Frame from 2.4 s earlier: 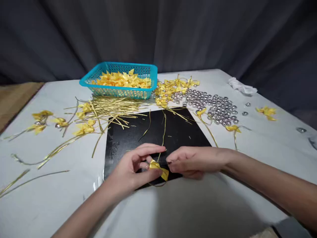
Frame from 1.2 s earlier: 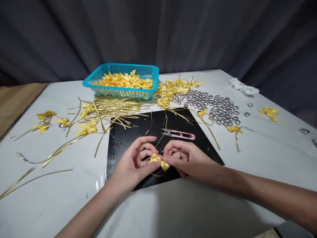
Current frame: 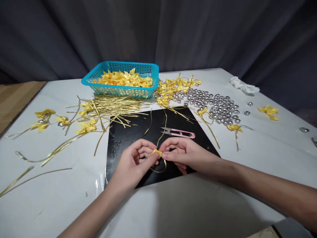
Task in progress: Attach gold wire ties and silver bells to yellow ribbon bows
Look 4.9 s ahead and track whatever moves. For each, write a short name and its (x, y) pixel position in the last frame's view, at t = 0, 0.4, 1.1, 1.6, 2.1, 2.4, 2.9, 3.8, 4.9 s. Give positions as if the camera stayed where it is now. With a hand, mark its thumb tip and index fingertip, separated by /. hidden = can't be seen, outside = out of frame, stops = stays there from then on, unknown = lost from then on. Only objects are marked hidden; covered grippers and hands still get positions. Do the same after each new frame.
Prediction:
yellow ribbon bow with gold wire and bell: (158, 153) (158, 154) (158, 155) (159, 156) (160, 156) (159, 154) (157, 155) (160, 158) (165, 160)
left hand: (164, 153)/(156, 151) (163, 151)/(155, 149) (165, 157)/(156, 149) (166, 158)/(152, 150) (161, 156)/(150, 148) (162, 153)/(150, 147) (160, 153)/(153, 149) (162, 157)/(161, 156) (164, 157)/(163, 163)
right hand: (158, 155)/(159, 154) (159, 156)/(158, 154) (160, 155)/(159, 154) (161, 156)/(159, 155) (159, 156)/(160, 154) (166, 153)/(160, 145) (162, 153)/(160, 156) (162, 157)/(164, 160) (166, 153)/(166, 157)

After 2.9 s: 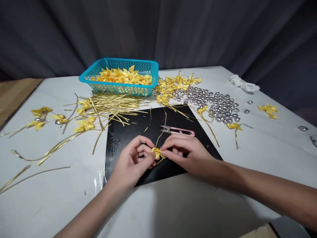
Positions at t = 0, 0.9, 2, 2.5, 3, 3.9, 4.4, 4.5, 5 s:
yellow ribbon bow with gold wire and bell: (157, 153) (160, 157) (165, 158) (163, 153) (158, 153) (161, 158) (162, 163) (159, 162) (157, 160)
pink thread snips: (178, 131) (178, 131) (178, 131) (176, 128) (164, 146) (170, 147) (171, 152) stops
left hand: (160, 151)/(153, 147) (162, 156)/(161, 155) (164, 156)/(163, 161) (161, 149)/(159, 155) (155, 150)/(154, 154) (158, 149)/(157, 156) (158, 153)/(156, 158) (155, 152)/(154, 158) (153, 149)/(153, 156)
right hand: (162, 152)/(160, 154) (162, 155)/(163, 158) (166, 151)/(166, 155) (177, 130)/(177, 128) (163, 149)/(164, 155) (164, 152)/(179, 157) (165, 165)/(178, 161) (165, 163)/(178, 160) (166, 162)/(178, 159)

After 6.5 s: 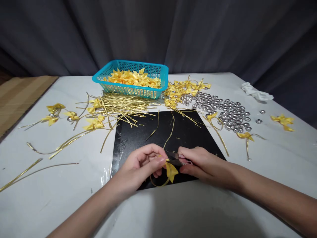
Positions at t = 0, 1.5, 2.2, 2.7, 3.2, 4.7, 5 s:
yellow ribbon bow with gold wire and bell: (170, 171) (171, 171) (174, 175) (174, 175) (175, 176) (173, 169) (171, 173)
left hand: (167, 156)/(167, 161) (169, 158)/(167, 162) (174, 162)/(167, 166) (175, 163)/(167, 165) (177, 164)/(169, 167) (172, 159)/(170, 161) (172, 161)/(169, 168)
right hand: (175, 169)/(189, 169) (173, 169)/(187, 172) (175, 173)/(187, 175) (177, 173)/(187, 178) (176, 173)/(186, 179) (175, 161)/(190, 173) (175, 159)/(185, 174)

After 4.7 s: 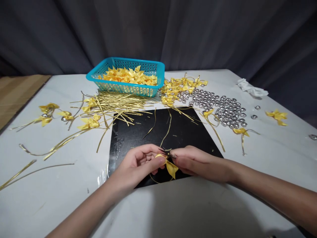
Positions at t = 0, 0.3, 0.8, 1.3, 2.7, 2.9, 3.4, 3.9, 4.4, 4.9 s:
yellow ribbon bow with gold wire and bell: (169, 167) (168, 170) (168, 171) (167, 171) (167, 161) (167, 159) (168, 162) stops
pink thread snips: (170, 155) (170, 154) (170, 157) (170, 158) (170, 139) stops
left hand: (169, 157)/(167, 159) (169, 158)/(166, 165) (167, 159)/(166, 163) (170, 160)/(167, 163) (170, 156)/(159, 157) (169, 155)/(158, 155) (170, 158)/(164, 157) (170, 158)/(166, 152) (169, 160)/(170, 159) (169, 157)/(170, 159)
right hand: (171, 158)/(186, 169) (171, 156)/(182, 171) (171, 162)/(186, 170) (171, 165)/(186, 172) (171, 152)/(175, 158) (177, 143)/(176, 147) (171, 154)/(173, 159) (172, 154)/(173, 158) (175, 150)/(178, 156) (174, 156)/(175, 162)

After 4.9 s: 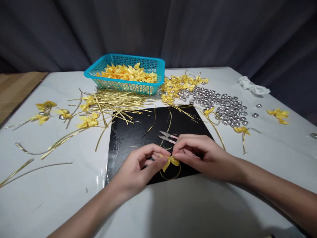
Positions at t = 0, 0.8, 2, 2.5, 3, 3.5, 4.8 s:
yellow ribbon bow with gold wire and bell: (169, 161) (167, 150) (167, 150) (169, 143) (167, 150) (168, 148) (168, 153)
left hand: (169, 157)/(170, 158) (166, 153)/(155, 142) (159, 152)/(156, 154) (161, 160)/(163, 170) (154, 158)/(160, 163) (156, 163)/(160, 168) (166, 152)/(163, 158)
right hand: (174, 155)/(175, 161) (172, 152)/(172, 143) (170, 149)/(179, 143) (177, 139)/(190, 137) (169, 153)/(177, 147) (177, 146)/(184, 140) (169, 149)/(169, 148)

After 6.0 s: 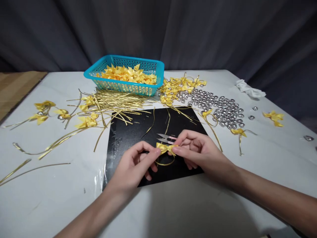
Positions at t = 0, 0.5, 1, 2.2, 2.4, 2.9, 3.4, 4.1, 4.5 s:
yellow ribbon bow with gold wire and bell: (166, 149) (165, 156) (166, 156) (165, 157) (162, 155) (162, 156) (163, 159) (165, 163) (165, 163)
left hand: (164, 148)/(156, 157) (169, 155)/(162, 160) (167, 155)/(162, 160) (169, 156)/(164, 159) (173, 161)/(163, 158) (169, 155)/(163, 160) (171, 158)/(163, 162) (164, 158)/(161, 170) (167, 159)/(163, 173)
right hand: (169, 151)/(175, 148) (168, 153)/(169, 156) (171, 149)/(172, 157) (174, 161)/(166, 162) (172, 158)/(168, 156) (172, 154)/(173, 158) (172, 158)/(172, 160) (172, 158)/(176, 163) (168, 157)/(176, 163)

